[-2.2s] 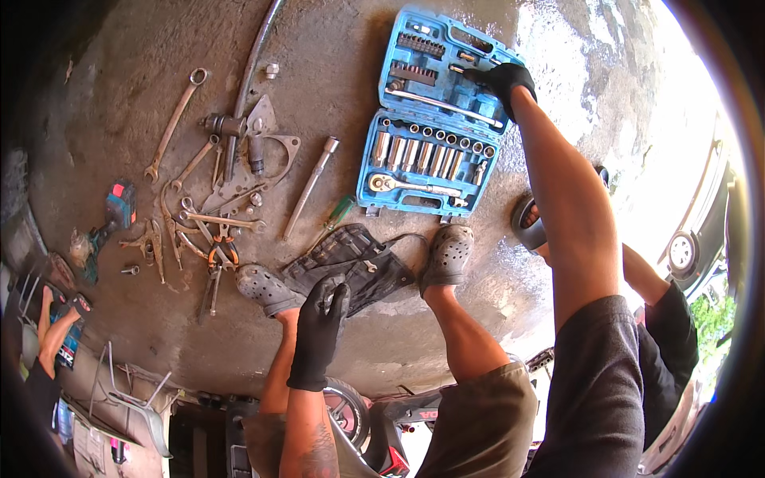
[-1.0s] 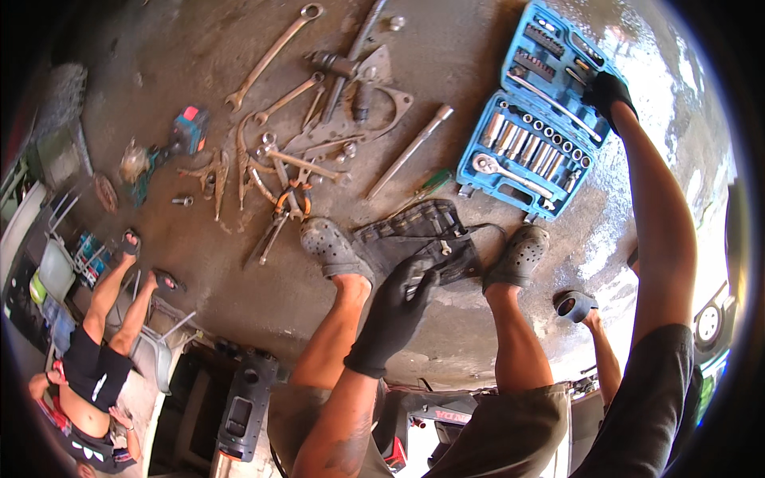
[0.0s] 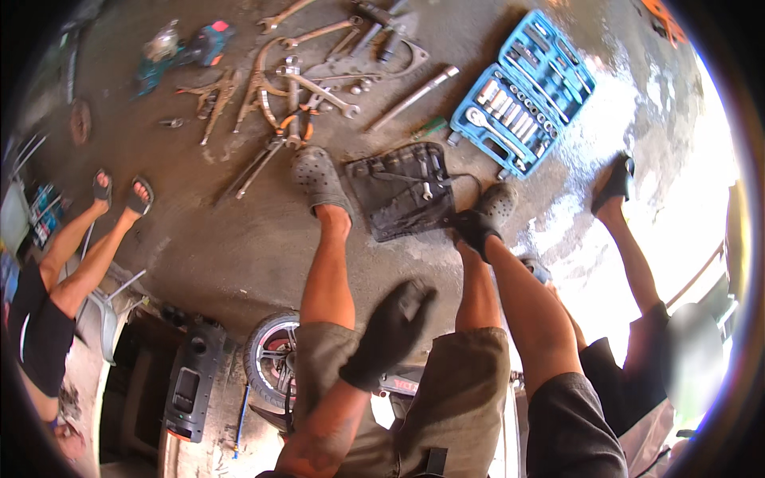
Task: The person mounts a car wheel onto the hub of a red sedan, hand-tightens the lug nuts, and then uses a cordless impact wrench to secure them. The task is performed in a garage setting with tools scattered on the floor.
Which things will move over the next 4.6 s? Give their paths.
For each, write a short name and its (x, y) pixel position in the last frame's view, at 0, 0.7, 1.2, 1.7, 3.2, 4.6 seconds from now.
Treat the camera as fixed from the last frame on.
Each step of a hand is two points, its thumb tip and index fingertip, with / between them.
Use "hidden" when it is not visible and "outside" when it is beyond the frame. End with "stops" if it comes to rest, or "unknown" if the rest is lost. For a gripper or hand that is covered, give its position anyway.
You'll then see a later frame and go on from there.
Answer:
left hand: (428, 303)/(432, 287) (388, 334)/(402, 327) (272, 342)/(283, 336) (247, 346)/(251, 346) (238, 349)/(240, 343) (221, 334)/(230, 327)
right hand: (450, 222)/(455, 225) (444, 206)/(442, 202) (449, 266)/(450, 254) (454, 305)/(459, 285) (441, 283)/(436, 279) (479, 277)/(489, 267)

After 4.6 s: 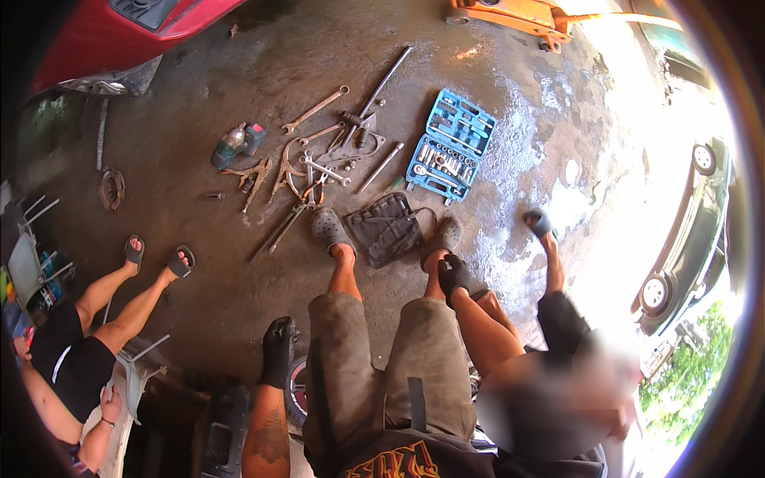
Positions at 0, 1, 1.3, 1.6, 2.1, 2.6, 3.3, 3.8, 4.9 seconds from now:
ratchet with grey-blue handle: (445, 166) (445, 166) (443, 169) (434, 174) (351, 203) stops
handful of lug nuts: (349, 166) (349, 166) (349, 166) (349, 166) (349, 166) (353, 165) (327, 218) hidden (368, 233)
left hand: (289, 322)/(292, 320) (434, 235)/(428, 240) (420, 233)/(415, 234) (410, 230)/(405, 232) (393, 223)/(391, 222) (362, 219)/(360, 219) (330, 218)/(340, 219) (347, 212)/(356, 220) (363, 226)/(372, 232)
right hand: (440, 261)/(446, 256) (467, 197)/(473, 181) (451, 175)/(458, 174) (440, 188)/(448, 188) (364, 208)/(362, 195) (350, 171)/(356, 163) (352, 193)/(350, 193) (329, 187)/(334, 178) (378, 226)/(370, 220)

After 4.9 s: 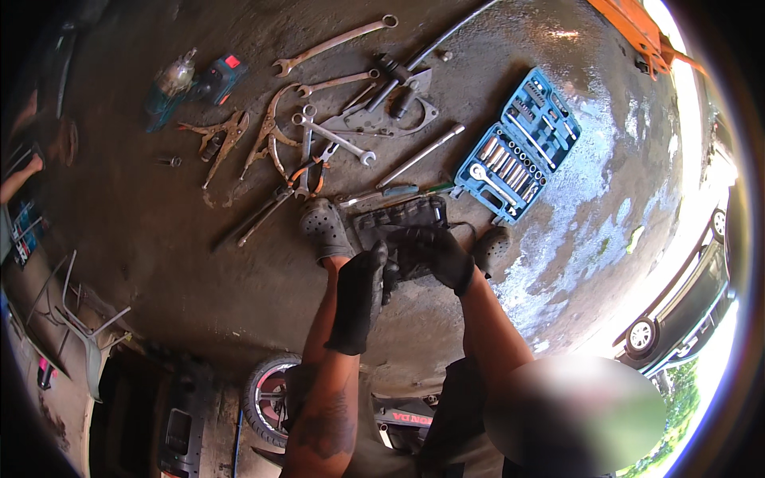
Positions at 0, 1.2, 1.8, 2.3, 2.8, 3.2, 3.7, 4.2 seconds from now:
cordless impact wrench: (191, 86) (191, 86) (191, 86) (191, 86) (191, 86) (204, 116) hidden hidden
black impact socket: (403, 103) (403, 103) (403, 103) (389, 134) hidden hidden hidden hidden
handful of lug nuts: (387, 270) (376, 269) (358, 259) (349, 262) (265, 263) (255, 283) hidden hidden
chrome lug nut: (446, 55) (449, 76) (367, 192) hidden hidden hidden hidden hidden
left hand: (380, 252)/(393, 265) (380, 243)/(394, 229) (356, 233)/(368, 216) (354, 236)/(371, 227) (260, 228)/(288, 227) (255, 236)/(282, 245) (256, 432)/(274, 430) (283, 471)/(297, 457)
right hand: (404, 257)/(393, 242) (448, 76)/(454, 70) (399, 195)/(385, 183) (381, 128)/(383, 124) (212, 182)/(200, 171) (204, 123)/(198, 99) (530, 380)/(549, 360) (472, 418)/(494, 398)

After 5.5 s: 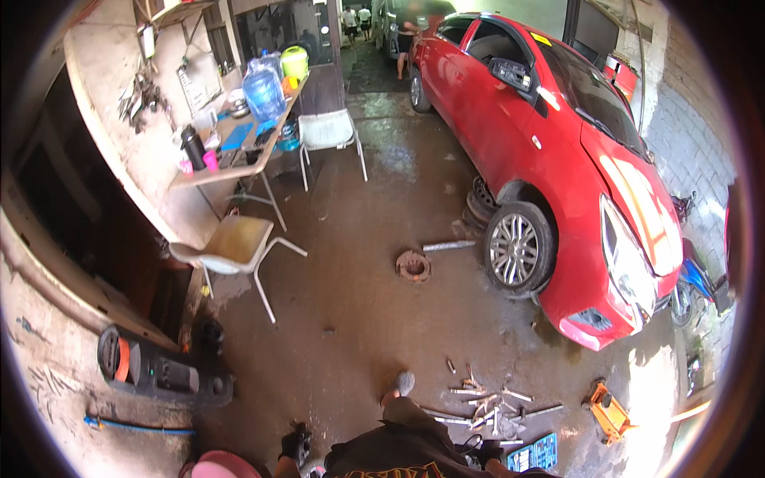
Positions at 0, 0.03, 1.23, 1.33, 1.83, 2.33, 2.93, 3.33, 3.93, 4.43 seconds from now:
cordless impact wrench: (473, 452) (473, 448) (439, 348) (440, 357) (474, 328) (493, 327) stops
handful of lug nuts: hidden hidden (380, 209) (394, 204) (458, 218) (486, 259) (489, 262) (490, 263) (492, 258) (489, 263)
left hand: (301, 422)/(310, 434) (302, 421)/(309, 433) (391, 205)/(383, 214) (406, 200)/(398, 208) (469, 218)/(460, 223) (497, 253)/(493, 263) (495, 251)/(497, 260) (492, 252)/(495, 259) (493, 246)/(496, 253) (499, 255)/(500, 260)
right hand: (468, 447)/(484, 441) (467, 445)/(485, 439) (451, 346)/(454, 374) (446, 348)/(440, 373) (471, 328)/(472, 342) (486, 333)/(498, 336) (492, 331)/(499, 336) (489, 265)/(492, 263) (492, 256)/(495, 254) (513, 259)/(515, 256)

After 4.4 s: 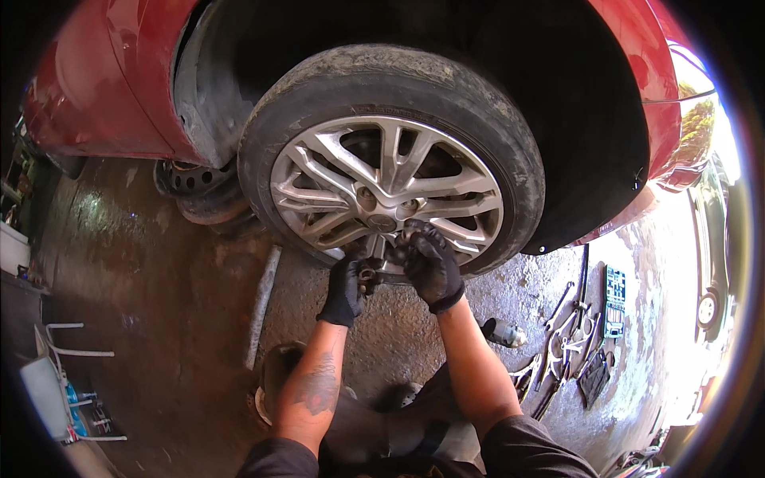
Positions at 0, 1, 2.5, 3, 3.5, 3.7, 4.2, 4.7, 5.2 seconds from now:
black impact socket: (368, 276) (385, 258) hidden hidden hidden hidden hidden hidden (376, 257)
handful of lug nuts: (366, 286) (387, 267) (386, 256) (387, 258) hidden hidden hidden (374, 262) (375, 269)
left hand: (359, 248)/(371, 250) (374, 235)/(381, 237) (375, 231)/(379, 232) (374, 233)/(379, 234) (356, 234)/(368, 224) (362, 237)/(373, 229) (360, 245)/(371, 237) (369, 240)/(379, 240) (366, 237)/(376, 240)
right hand: (419, 243)/(410, 227) (403, 213)/(411, 221) (414, 207)/(400, 222) (411, 205)/(400, 226) (370, 198)/(369, 206) (390, 200)/(388, 214) (378, 205)/(385, 208) (373, 265)/(375, 250) (379, 276)/(383, 263)

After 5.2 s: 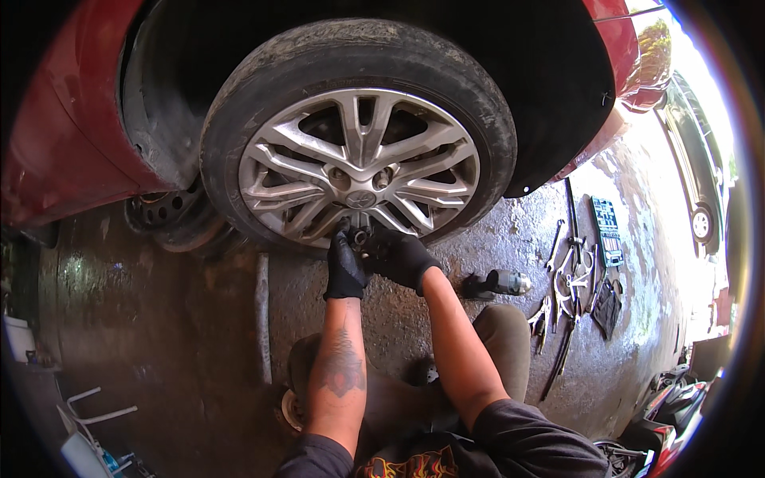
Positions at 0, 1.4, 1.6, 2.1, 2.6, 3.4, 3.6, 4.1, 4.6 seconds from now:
left hand: (345, 220)/(355, 221) (342, 214)/(351, 217) (342, 212)/(351, 211) (344, 209)/(355, 204) (341, 212)/(355, 204) (331, 215)/(348, 206) (333, 217)/(349, 207) (338, 212)/(354, 206) (332, 212)/(347, 207)
right hand: (368, 256)/(368, 241) (375, 235)/(373, 236) (377, 231)/(375, 231) (387, 216)/(384, 204) (373, 205)/(373, 201) (363, 204)/(363, 210) (358, 205)/(361, 208) (362, 204)/(354, 214) (365, 201)/(363, 214)

